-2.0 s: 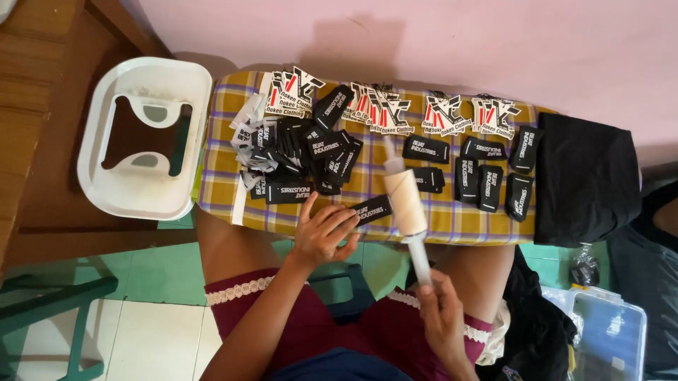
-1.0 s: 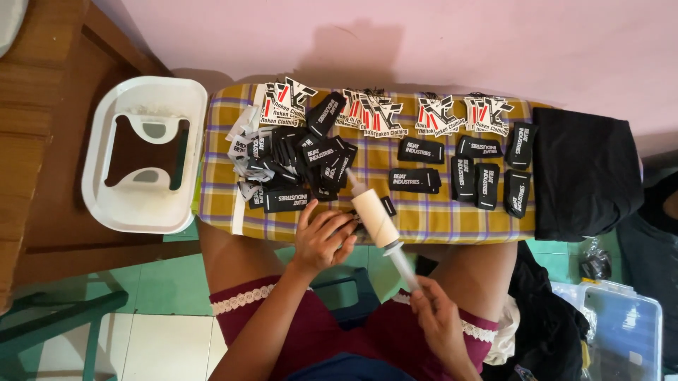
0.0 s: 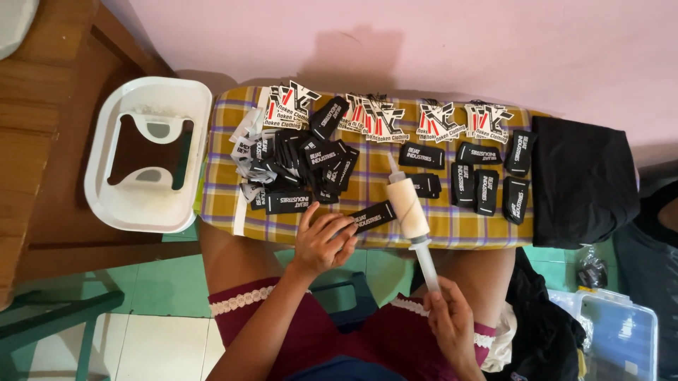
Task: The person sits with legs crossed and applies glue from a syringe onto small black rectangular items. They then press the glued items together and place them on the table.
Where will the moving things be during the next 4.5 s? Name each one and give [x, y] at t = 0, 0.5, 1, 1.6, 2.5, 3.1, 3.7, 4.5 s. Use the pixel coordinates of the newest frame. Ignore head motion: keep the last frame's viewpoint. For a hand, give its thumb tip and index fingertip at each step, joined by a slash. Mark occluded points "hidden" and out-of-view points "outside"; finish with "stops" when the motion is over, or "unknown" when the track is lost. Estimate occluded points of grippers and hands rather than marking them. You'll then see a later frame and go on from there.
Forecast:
syringe with cardboard tube sleeve: [408, 208] [381, 219] [372, 223] [395, 213] [419, 206] [376, 222] [366, 225] [381, 220]
black clothing label with grey back: [369, 218] [368, 218] [369, 217] [365, 220] [371, 230] [352, 222] stops
left hand: [356, 237]/[355, 228] [356, 237]/[353, 230] [356, 236]/[354, 227] [357, 233]/[355, 227] [358, 237]/[356, 216] [341, 225]/[339, 220] [345, 228]/[342, 222] [347, 238]/[344, 233]
right hand: [435, 292]/[427, 281] [422, 297]/[414, 285] [416, 303]/[408, 289] [429, 299]/[421, 287] [443, 300]/[437, 285] [408, 308]/[401, 298] [401, 313]/[395, 299] [412, 310]/[407, 297]

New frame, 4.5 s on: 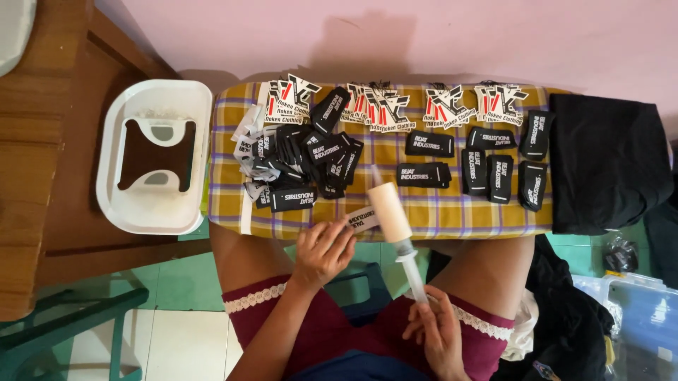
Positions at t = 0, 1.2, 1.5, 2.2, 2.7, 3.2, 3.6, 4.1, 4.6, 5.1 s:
syringe with cardboard tube sleeve: [390, 213] [368, 221] [401, 205] [399, 204] [373, 220] [399, 205] [386, 207] [373, 214] [474, 139] [477, 127]
black clothing label with grey back: [360, 220] [374, 213] [369, 216] [370, 217] [376, 212] [368, 216] [368, 217] [378, 212] [374, 218] [386, 216]
left hand: [353, 234]/[351, 229] [361, 229]/[355, 229] [362, 231]/[358, 227] [362, 231]/[358, 226] [363, 230]/[359, 224] [363, 231]/[358, 225] [363, 229]/[359, 226] [363, 231]/[359, 226] [362, 235]/[363, 228] [381, 222]/[389, 220]
right hand: [424, 304]/[419, 291] [413, 305]/[406, 289] [438, 290]/[432, 277] [436, 289]/[430, 276] [417, 302]/[410, 290] [431, 299]/[426, 284] [429, 297]/[421, 283] [419, 303]/[412, 289] [475, 229]/[468, 216] [482, 206]/[479, 188]

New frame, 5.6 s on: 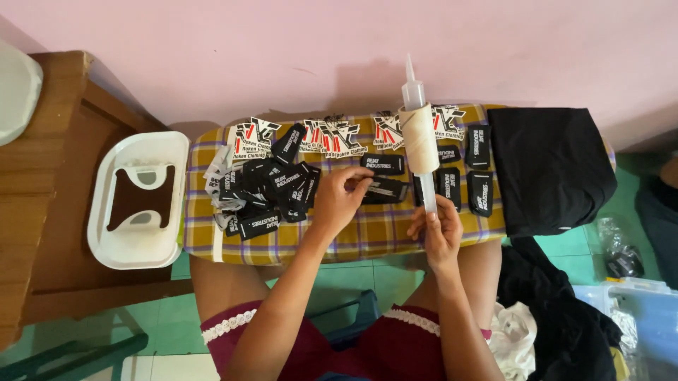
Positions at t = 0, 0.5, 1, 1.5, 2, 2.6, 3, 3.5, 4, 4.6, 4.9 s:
syringe with cardboard tube sleeve: [420, 140] [414, 142] [413, 140] [412, 139] [409, 141] [417, 222] [344, 247] [359, 234] [372, 227] [367, 230] [347, 242]
black clothing label with grey back: [290, 178] [290, 178] [282, 177] [277, 181] [338, 228] [341, 230] [342, 229] [336, 234] [340, 232] [338, 233] [334, 236]
left hand: [372, 181]/[375, 175] [365, 183]/[362, 183] [301, 178]/[292, 175] [290, 179]/[291, 178] [338, 235]/[335, 232] [335, 259]/[319, 241] [329, 248]/[325, 242] [330, 248]/[322, 247] stops
right hand: [435, 213]/[431, 197] [434, 213]/[428, 197] [432, 212]/[428, 197] [431, 210]/[427, 195] [431, 211]/[426, 197] [372, 270]/[367, 254] [357, 285]/[351, 284] [366, 276]/[363, 274] [381, 266]/[379, 267] [378, 271]/[380, 279] [362, 281]/[363, 280]

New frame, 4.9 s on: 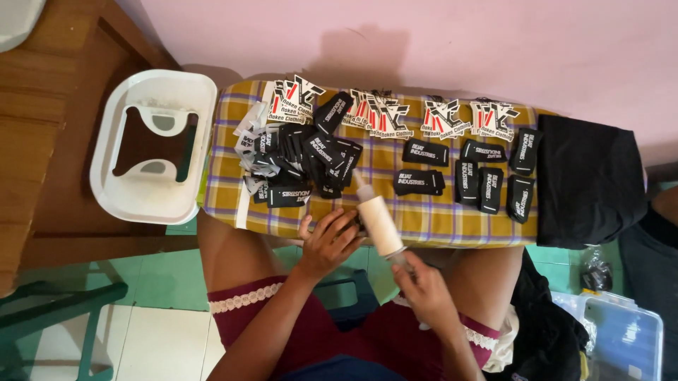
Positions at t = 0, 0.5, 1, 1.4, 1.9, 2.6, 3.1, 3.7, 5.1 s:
syringe with cardboard tube sleeve: [380, 226] [383, 228] [425, 218] [414, 222] [373, 225] [396, 217] [387, 219] [389, 218] [373, 217]
black clothing label with grey back: [367, 218] [375, 214] [378, 225] [363, 210] [361, 211] [358, 213] [361, 207] [361, 209] [357, 214]
left hand: [365, 232]/[356, 229] [363, 233]/[356, 230] [367, 238]/[365, 228] [351, 213]/[347, 202] [349, 223]/[346, 223] [350, 223]/[349, 224] [348, 215]/[354, 200] [351, 218]/[358, 204] [367, 242]/[351, 219]
right hand: [394, 268]/[391, 267] [393, 272]/[393, 275] [424, 260]/[423, 274] [413, 267]/[408, 279] [380, 267]/[376, 274] [404, 263]/[398, 270] [392, 266]/[391, 279] [396, 265]/[393, 276] [378, 264]/[371, 261]

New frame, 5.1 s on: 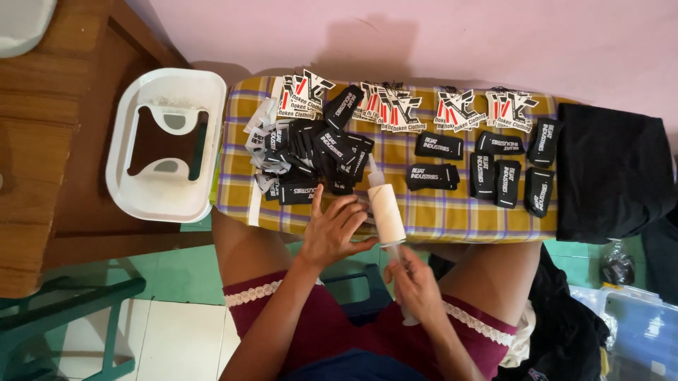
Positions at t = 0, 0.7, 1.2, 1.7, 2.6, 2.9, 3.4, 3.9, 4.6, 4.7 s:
syringe with cardboard tube sleeve: [387, 214] [386, 224] [387, 228] [407, 226] [414, 214] [399, 220] [408, 212] [479, 209] [500, 185] [501, 180]
black clothing label with grey back: [370, 211] [380, 210] [380, 210] [380, 214] [381, 214] [378, 223] [381, 219] [389, 218] [404, 212] [404, 216]
left hand: [380, 240]/[364, 216] [378, 231]/[367, 225] [378, 228]/[367, 224] [380, 230]/[369, 226] [383, 232]/[370, 222] [389, 240]/[373, 224] [374, 225]/[371, 223] [379, 232]/[375, 228] [395, 211]/[395, 205] [401, 211]/[400, 205]
right hand: [392, 261]/[385, 259] [402, 273]/[393, 265] [405, 277]/[406, 291] [416, 274]/[413, 265] [430, 263]/[424, 244] [412, 268]/[407, 259] [418, 268]/[413, 253] [467, 264]/[475, 251] [478, 222]/[475, 210] [480, 220]/[473, 215]

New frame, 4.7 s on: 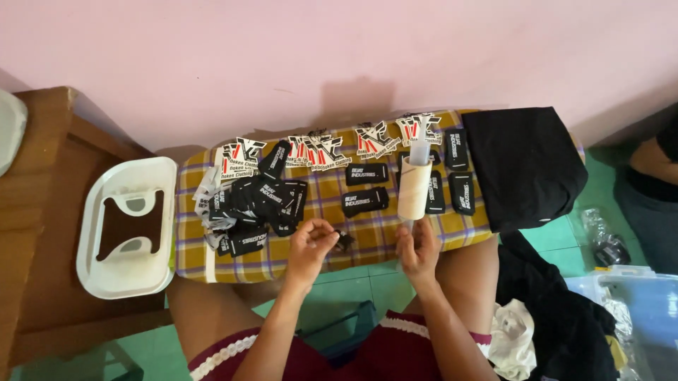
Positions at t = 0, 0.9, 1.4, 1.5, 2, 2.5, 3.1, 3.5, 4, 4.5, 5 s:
syringe with cardboard tube sleeve: [413, 189] [408, 188] [406, 189] [405, 188] [404, 190] [403, 189] [408, 188] [410, 189] [412, 186] [341, 252] [336, 252]
black clothing label with grey back: [341, 240] [362, 195] [349, 195] [353, 199] [364, 197] [366, 197] [361, 201] stops
black clothing label with white lettering: [272, 195] [272, 195] [272, 195] [272, 195] [272, 195] [272, 195] [267, 195] [279, 208] [330, 236] [333, 240] [330, 243]
left hand: [336, 237]/[333, 231] [339, 219]/[353, 194] [342, 198]/[348, 196] [344, 197]/[347, 197] [363, 211]/[357, 205] [370, 219]/[358, 202] [299, 208]/[285, 190] [301, 212]/[301, 209] [344, 258]/[328, 233] [335, 263]/[320, 238] [325, 260]/[317, 250]
right hand: [406, 229]/[400, 225] [402, 223]/[394, 227] [400, 223]/[394, 222] [399, 224]/[394, 222] [399, 226]/[396, 222] [399, 225]/[395, 226] [400, 225]/[398, 225] [403, 225]/[399, 226] [405, 226]/[402, 219] [350, 294]/[350, 293] [354, 291]/[348, 283]

